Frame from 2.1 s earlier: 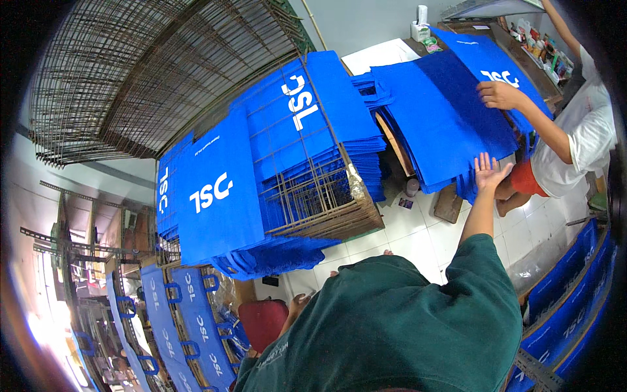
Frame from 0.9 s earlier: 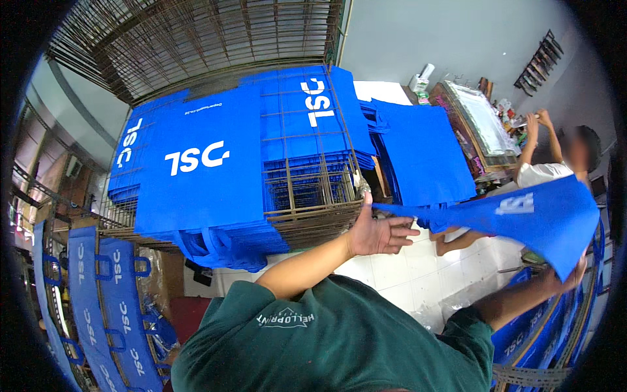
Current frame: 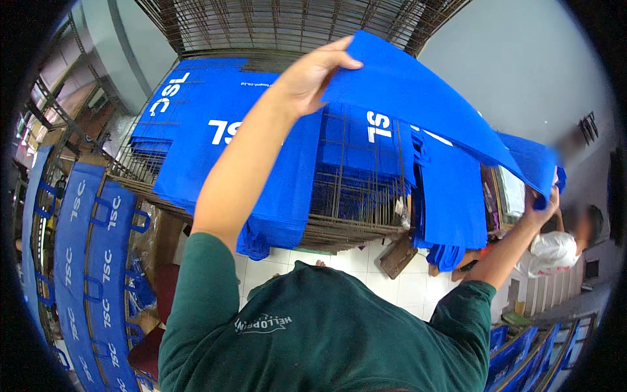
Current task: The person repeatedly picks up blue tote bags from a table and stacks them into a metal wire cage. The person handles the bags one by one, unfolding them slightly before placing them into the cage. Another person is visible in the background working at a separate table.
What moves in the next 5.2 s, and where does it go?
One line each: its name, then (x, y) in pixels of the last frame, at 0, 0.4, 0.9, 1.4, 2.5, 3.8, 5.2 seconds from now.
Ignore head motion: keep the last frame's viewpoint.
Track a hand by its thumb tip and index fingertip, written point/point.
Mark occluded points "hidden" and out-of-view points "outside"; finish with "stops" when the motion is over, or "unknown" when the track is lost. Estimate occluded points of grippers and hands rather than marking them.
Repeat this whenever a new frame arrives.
blue tote bag with white DSL logo: (431, 106) (360, 116) (356, 122) (355, 122) (358, 114) stops
hinged metal wire rack shelf: (299, 22) (299, 22) (299, 22) (299, 22) (299, 22) outside (275, 156)
left hand: (362, 66)/(374, 44) (294, 126)/(286, 111) (290, 135)/(287, 129) (308, 152)/(299, 137) (262, 225)/(242, 215) (277, 307)/(269, 309) (263, 330)/(255, 329)
right hand: (550, 189)/(551, 178) (438, 160)/(438, 146) (426, 164)/(429, 152) (428, 169)/(430, 157) (480, 13)/(492, 3) outside (380, 226)/(393, 222)

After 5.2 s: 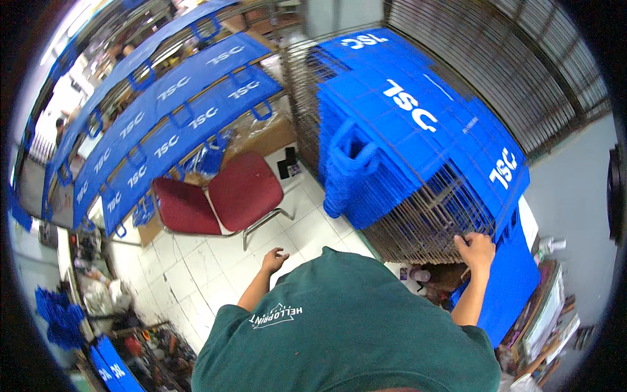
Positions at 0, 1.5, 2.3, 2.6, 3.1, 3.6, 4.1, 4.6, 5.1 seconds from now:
black phone-sized device: hidden hidden hidden hidden hidden hidden hidden outside (119, 385)
left hand: (289, 255)/(281, 250) (240, 342)/(248, 347) outside outside outside outside outside outside outside
right hand: (460, 237)/(469, 244) (144, 290)/(141, 291) (152, 333)/(152, 330) (170, 373)/(169, 371) outside outside outside outside (111, 381)/(118, 386)

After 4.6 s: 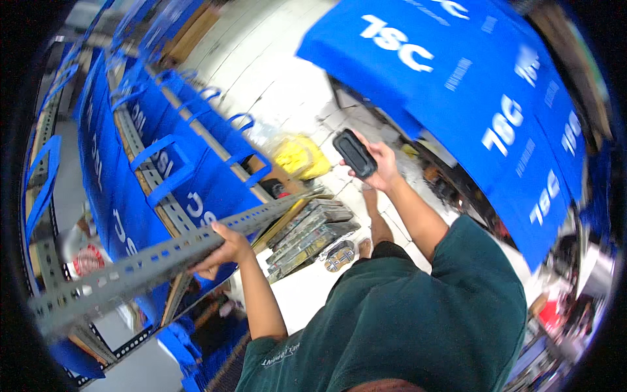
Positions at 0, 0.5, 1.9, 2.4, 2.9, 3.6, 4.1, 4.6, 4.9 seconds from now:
black phone-sized device: (355, 154) (506, 323) (527, 326) (544, 305) (570, 303) (550, 327) (546, 323) (549, 335) (533, 343)
left hand: (216, 221)/(190, 269) (312, 233)/(276, 236) (545, 283)/(542, 274) (559, 266)/(557, 257) (572, 274)/(571, 268) (579, 290)/(579, 286) (575, 286)/(577, 281) (574, 298)/(575, 296) (567, 304)/(567, 301)
right hand: (373, 145)/(348, 132) (518, 329)/(521, 306) (533, 325)/(531, 322) (551, 303)/(547, 302) (574, 301)/(569, 304) (552, 329)/(545, 333) (549, 323)/(542, 326) (552, 335)/(546, 338) (536, 341)/(531, 345)

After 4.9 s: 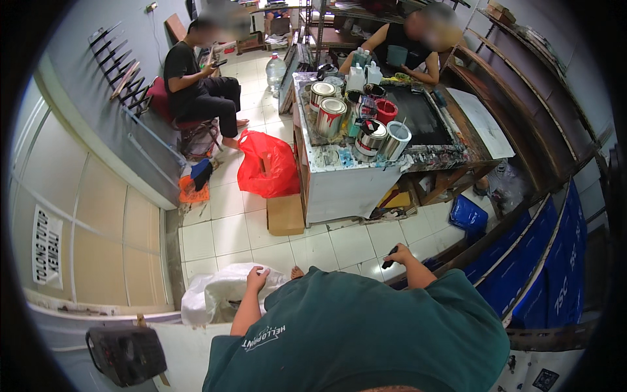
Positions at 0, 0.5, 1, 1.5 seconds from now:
black phone-sized device: (391, 257) (374, 255) (313, 197) (268, 93)
left hand: (270, 272)/(262, 270) (255, 255)/(248, 254) (256, 287)/(251, 290) (256, 273)/(250, 275)
right hand: (384, 259)/(393, 249) (368, 257)/(379, 249) (312, 198)/(317, 190) (272, 101)/(278, 85)

